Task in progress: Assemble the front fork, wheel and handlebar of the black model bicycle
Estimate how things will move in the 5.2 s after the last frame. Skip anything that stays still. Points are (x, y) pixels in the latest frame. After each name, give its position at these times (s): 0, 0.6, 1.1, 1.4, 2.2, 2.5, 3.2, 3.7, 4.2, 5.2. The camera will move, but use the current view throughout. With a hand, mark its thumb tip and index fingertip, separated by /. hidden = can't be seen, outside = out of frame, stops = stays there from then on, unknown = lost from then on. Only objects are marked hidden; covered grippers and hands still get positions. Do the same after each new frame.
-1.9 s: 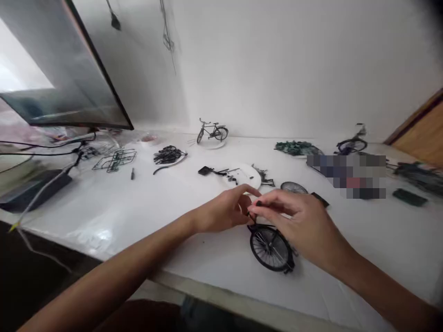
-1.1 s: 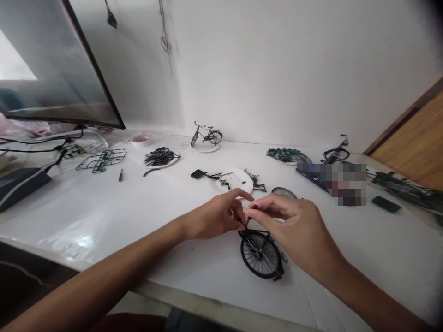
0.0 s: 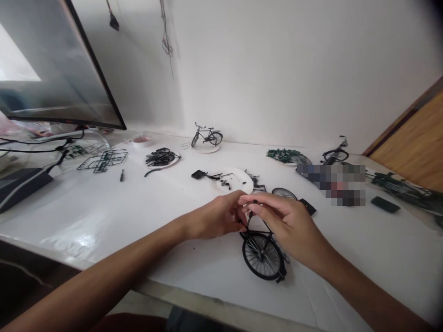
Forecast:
black model bicycle frame with rear wheel: (264, 247) (264, 249) (263, 247) (258, 218) (264, 228) (261, 214) (259, 207) (263, 200) (263, 202) (265, 243)
small black screwdriver: (253, 207) (247, 213) (275, 200) (262, 193) (265, 200) (267, 194) (270, 193) (272, 195) (273, 195) (266, 203)
left hand: (249, 229)/(253, 212) (247, 229)/(254, 210) (243, 227)/(245, 225) (243, 206)/(240, 203) (261, 221)/(257, 219) (248, 204)/(240, 204) (250, 200)/(246, 196) (251, 202)/(253, 191) (253, 206)/(253, 193) (256, 221)/(261, 220)
right hand: (253, 205)/(242, 203) (242, 213)/(244, 221) (271, 201)/(270, 201) (264, 196)/(257, 194) (260, 200)/(256, 209) (266, 192)/(259, 200) (272, 197)/(264, 198) (274, 201)/(267, 195) (275, 202)/(270, 197) (281, 192)/(269, 203)

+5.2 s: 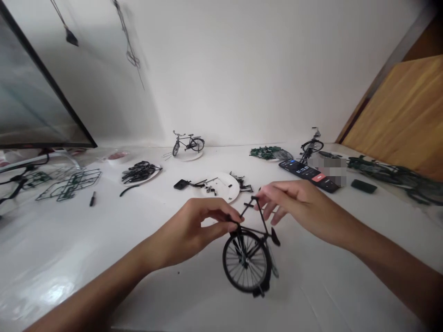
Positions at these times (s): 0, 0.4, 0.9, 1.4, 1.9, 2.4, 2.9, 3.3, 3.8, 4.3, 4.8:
black model bicycle frame with rear wheel: (252, 251) (253, 267) (254, 277) (257, 281) (259, 282) (259, 285) stops
small black screwdriver: (251, 204) (248, 204) (236, 220) (234, 224) (232, 225) (229, 226) (230, 228) (230, 222) (233, 222) (230, 223) (232, 225)
left hand: (239, 227)/(246, 225) (237, 234)/(244, 233) (230, 244)/(237, 239) (229, 246)/(233, 241) (229, 247)/(232, 242) (230, 247)/(229, 242) (230, 247)/(231, 242) stops
right hand: (262, 189)/(254, 204) (255, 202)/(251, 208) (246, 219)/(234, 202) (243, 225)/(231, 212) (238, 221)/(230, 215) (239, 225)/(222, 216) (235, 228)/(223, 223) (241, 216)/(218, 201) (233, 221)/(223, 210) (237, 219)/(223, 208) (234, 220)/(233, 222)

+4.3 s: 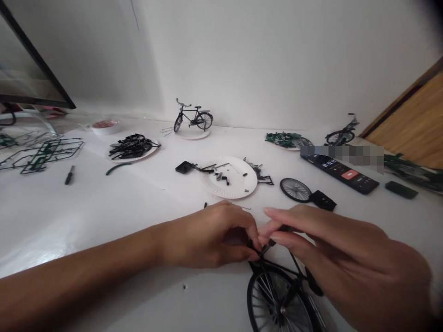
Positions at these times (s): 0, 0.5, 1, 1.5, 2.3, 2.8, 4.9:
black model bicycle frame with rear wheel: (284, 300) (286, 300) (286, 298) (287, 295) (282, 284) stops
small black screwdriver: (274, 239) (274, 242) (278, 242) (276, 239) (285, 196) (284, 216) (295, 224)
left hand: (261, 263)/(262, 254) (262, 264)/(263, 255) (261, 262)/(260, 254) (260, 261)/(254, 251) (233, 188)/(232, 192) (180, 147)/(172, 161) (168, 147)/(164, 143)
right hand: (279, 230)/(267, 216) (278, 233)/(278, 237) (281, 232)/(274, 233) (280, 227)/(261, 225) (285, 199)/(283, 200) (284, 234)/(270, 221) (252, 164)/(247, 167)

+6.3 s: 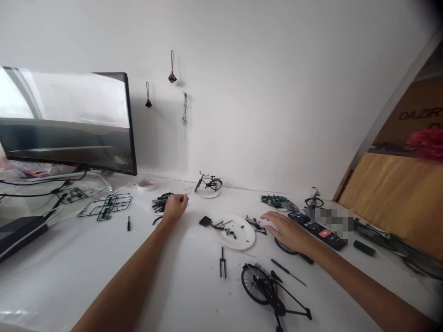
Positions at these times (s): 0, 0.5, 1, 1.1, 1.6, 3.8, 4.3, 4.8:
left hand: (189, 199)/(185, 197) (186, 199)/(182, 199) (188, 203)/(184, 201) (189, 204)/(185, 202) (191, 215)/(188, 209) unknown
right hand: (265, 225)/(260, 219) (259, 222)/(258, 218) (271, 222)/(270, 218) (273, 225)/(273, 219) (267, 230)/(264, 222) (288, 182)/(290, 184) (284, 180)/(283, 177) (269, 196)/(268, 191)

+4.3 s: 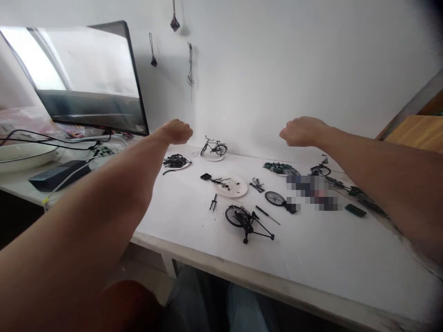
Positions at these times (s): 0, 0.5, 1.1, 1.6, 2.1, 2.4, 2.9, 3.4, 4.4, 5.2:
left hand: (187, 139)/(187, 139) (208, 152)/(208, 155) (229, 186)/(231, 191) (215, 169)/(217, 170) (221, 174)/(226, 175) (220, 176)/(223, 178) (218, 172)/(219, 174) (219, 177)/(221, 179) stops
right hand: (288, 142)/(288, 139) (271, 159)/(271, 154) (243, 180)/(238, 184) (237, 178)/(231, 177) (233, 182)/(228, 185) (236, 181)/(232, 183) (229, 183)/(220, 180) (230, 184)/(219, 182) (224, 182)/(218, 184) (223, 184)/(219, 191)

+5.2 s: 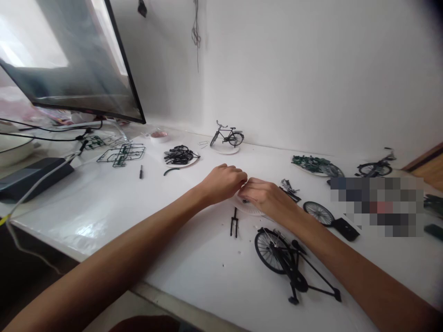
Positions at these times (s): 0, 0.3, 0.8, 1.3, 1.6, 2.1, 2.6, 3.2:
black model bicycle frame with rear wheel: (289, 262) (289, 262) (301, 276) (295, 276) (295, 277) (297, 277) (293, 269) (291, 284)
left hand: (242, 180)/(240, 185) (244, 181)/(248, 181) (305, 276)/(323, 291) (311, 299)/(303, 287) (311, 307)/(303, 296) (312, 303)/(301, 302) (320, 305)/(307, 309) (303, 285)/(331, 288)
right hand: (245, 194)/(240, 202) (247, 192)/(244, 196) (317, 225)/(316, 223) (307, 243)/(306, 240) (309, 248)/(308, 244) (309, 254)/(340, 261) (315, 279)/(341, 292) (318, 274)/(360, 289)

